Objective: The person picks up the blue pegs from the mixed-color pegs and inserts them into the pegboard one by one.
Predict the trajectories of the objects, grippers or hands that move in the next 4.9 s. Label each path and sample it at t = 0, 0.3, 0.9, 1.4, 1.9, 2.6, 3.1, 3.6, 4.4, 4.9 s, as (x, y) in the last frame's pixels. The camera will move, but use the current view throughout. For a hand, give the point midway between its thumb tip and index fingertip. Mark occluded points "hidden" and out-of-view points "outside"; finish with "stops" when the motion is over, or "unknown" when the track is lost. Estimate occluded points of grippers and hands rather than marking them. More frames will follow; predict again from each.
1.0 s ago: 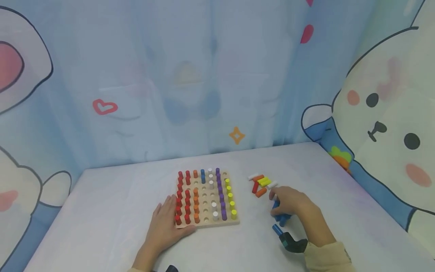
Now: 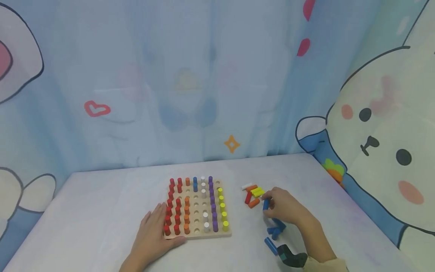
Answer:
blue wooden peg: (266, 204) (265, 200) (263, 197) (252, 195) (244, 191) (235, 190) (232, 185) (219, 179) (208, 184) (202, 188)
right hand: (273, 205) (271, 202) (271, 197) (265, 190) (258, 189) (250, 190) (248, 186) (236, 179) (222, 185) (216, 187)

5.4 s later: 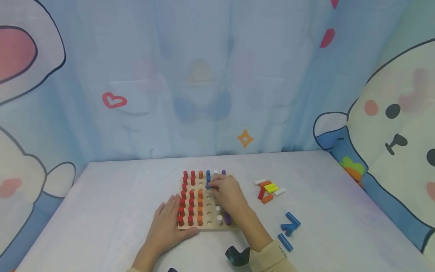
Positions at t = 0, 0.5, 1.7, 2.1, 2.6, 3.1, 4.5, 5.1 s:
right hand: (222, 186) (221, 188) (219, 187) (219, 187) (219, 188) (220, 187) (223, 182) (246, 173)

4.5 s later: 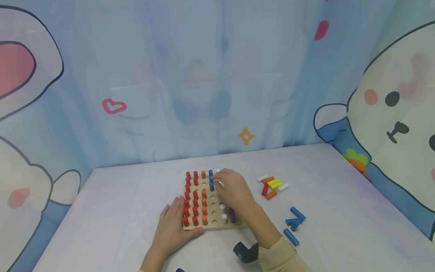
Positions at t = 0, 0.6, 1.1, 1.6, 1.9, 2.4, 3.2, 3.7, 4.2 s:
right hand: (225, 180) (248, 170) (279, 174) (298, 193) (308, 204) (309, 210) (306, 210) (305, 209) (302, 206)

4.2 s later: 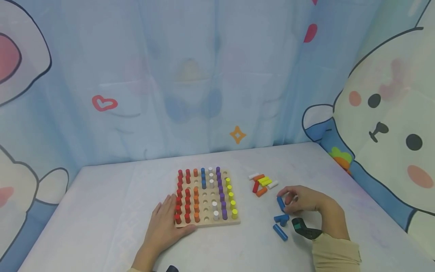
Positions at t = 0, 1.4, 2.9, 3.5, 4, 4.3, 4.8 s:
blue wooden peg: (281, 204) (276, 201) (275, 195) (276, 194) (274, 192) (273, 191) (268, 187)
right hand: (291, 202) (283, 198) (284, 193) (285, 192) (284, 189) (283, 188) (279, 185)

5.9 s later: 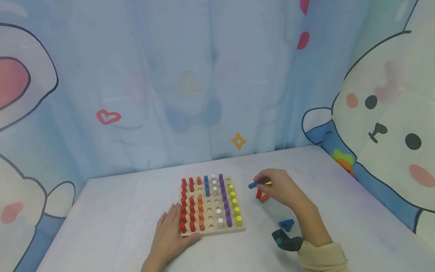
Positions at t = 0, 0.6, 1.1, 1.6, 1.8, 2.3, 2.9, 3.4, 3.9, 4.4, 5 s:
blue wooden peg: (254, 184) (247, 185) (238, 187) (228, 190) (221, 193) (216, 195) (211, 197) (210, 199) stops
right hand: (266, 184) (258, 185) (249, 187) (240, 189) (235, 192) (228, 193) (223, 194) (222, 197) (220, 198) stops

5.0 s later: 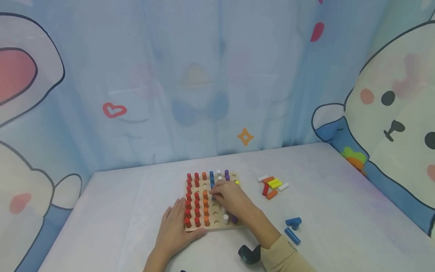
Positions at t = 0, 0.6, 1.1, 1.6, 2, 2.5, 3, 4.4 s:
right hand: (223, 193) (223, 194) (224, 194) (223, 193) (224, 194) (225, 192) (244, 186) (302, 210)

